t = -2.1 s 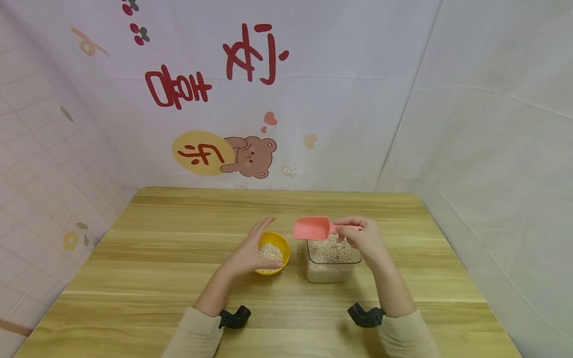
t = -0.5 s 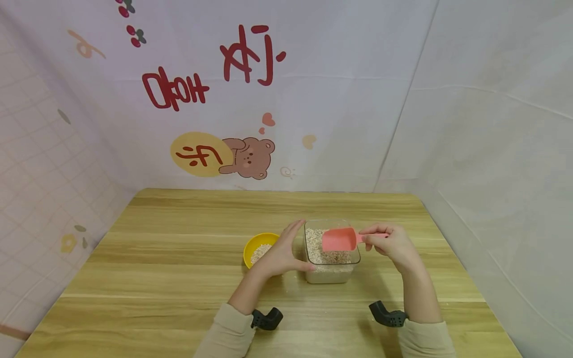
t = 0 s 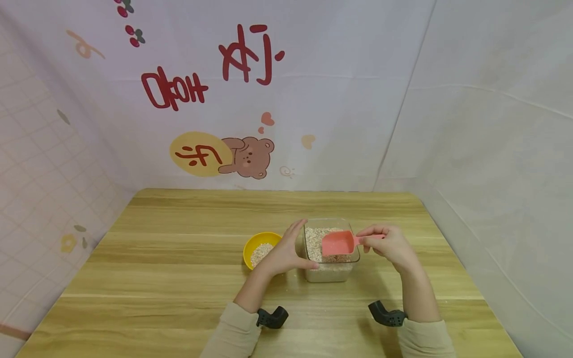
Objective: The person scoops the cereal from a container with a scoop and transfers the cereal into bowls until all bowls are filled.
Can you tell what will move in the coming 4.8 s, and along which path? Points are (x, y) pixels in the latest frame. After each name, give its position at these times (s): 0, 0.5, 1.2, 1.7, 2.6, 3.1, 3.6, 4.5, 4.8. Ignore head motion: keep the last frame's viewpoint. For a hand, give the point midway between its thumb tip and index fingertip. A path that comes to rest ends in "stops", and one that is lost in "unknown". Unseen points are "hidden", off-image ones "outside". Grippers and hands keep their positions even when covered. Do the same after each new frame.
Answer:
pink plastic scoop: (343, 243) (342, 246) (335, 248) (329, 248) (329, 247) (330, 244) (333, 241) (335, 237) (333, 235)
right hand: (361, 240) (357, 244) (347, 246) (341, 247) (340, 244) (344, 242) (347, 239) (351, 236) (350, 234)

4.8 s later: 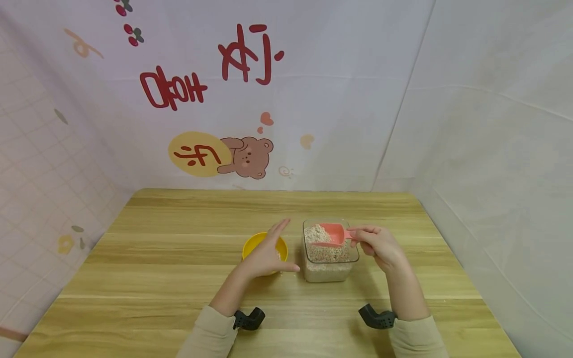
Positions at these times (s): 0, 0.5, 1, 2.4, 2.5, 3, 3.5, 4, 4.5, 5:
pink plastic scoop: (332, 235) (322, 233) (306, 235) (287, 237) (287, 236) (286, 236) (287, 237) (288, 238) (293, 237) (308, 232)
left hand: (296, 243) (277, 247) (264, 251) unknown
right hand: (350, 233) (338, 231) (323, 232) (297, 230) (297, 230) (296, 229) (299, 231) (301, 233) (307, 231) (326, 230)

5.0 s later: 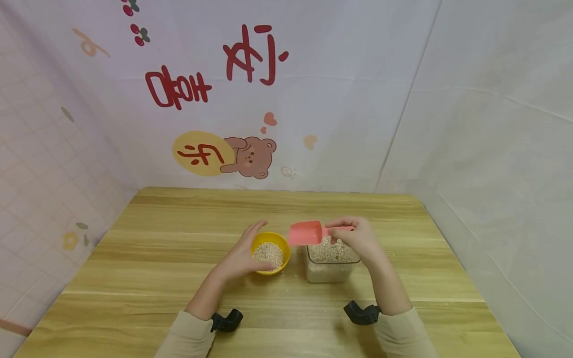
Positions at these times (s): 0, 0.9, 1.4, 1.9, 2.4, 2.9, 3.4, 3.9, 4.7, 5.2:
pink plastic scoop: (311, 233) (341, 233) (345, 236) (343, 239) (340, 241) (331, 240) (325, 239) (325, 239) (329, 237) (331, 237)
left hand: (272, 243) (301, 244) (311, 241) unknown
right hand: (328, 231) (359, 233) (362, 236) (358, 238) (352, 239) (343, 237) (333, 236) (332, 235) (343, 233) (346, 234)

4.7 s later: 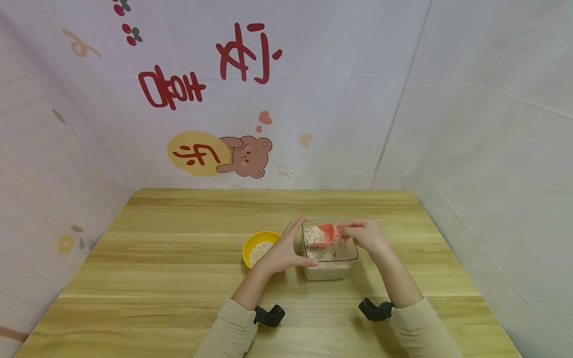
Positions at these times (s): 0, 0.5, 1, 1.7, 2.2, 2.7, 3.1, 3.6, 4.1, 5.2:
pink plastic scoop: (326, 235) (328, 234) (329, 233) (328, 231) (317, 230) (301, 232) (291, 236) (286, 237) stops
left hand: (313, 240) (313, 239) (311, 240) (303, 240) (285, 241) (266, 245) (261, 250) stops
right hand: (340, 230) (343, 231) (345, 231) (343, 228) (333, 228) (318, 230) (306, 231) (298, 232) stops

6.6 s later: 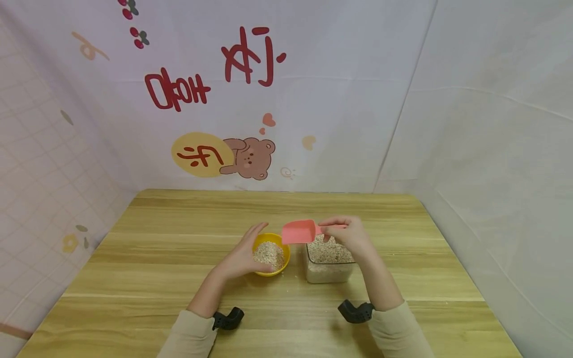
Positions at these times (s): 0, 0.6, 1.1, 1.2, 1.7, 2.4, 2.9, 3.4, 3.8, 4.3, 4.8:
pink plastic scoop: (304, 232) (323, 229) (338, 233) (339, 234) (341, 238) (342, 242) (336, 244) (330, 246) (325, 245) stops
left hand: (273, 246) (290, 242) (305, 243) unknown
right hand: (321, 229) (341, 227) (356, 231) (356, 233) (358, 236) (354, 239) (348, 242) (341, 243) (333, 242) (335, 239) (339, 238)

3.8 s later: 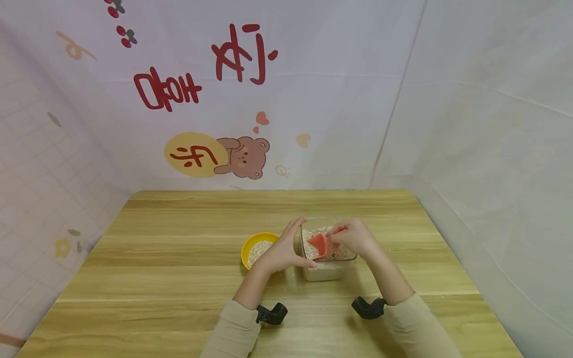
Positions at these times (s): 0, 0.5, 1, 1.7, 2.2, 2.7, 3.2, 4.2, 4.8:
pink plastic scoop: (321, 244) (320, 243) (322, 241) (328, 240) (329, 236) (327, 233) (316, 231) (291, 236) (284, 237)
right hand: (329, 240) (330, 238) (335, 236) (343, 237) (345, 233) (343, 230) (332, 228) (307, 231) (295, 231)

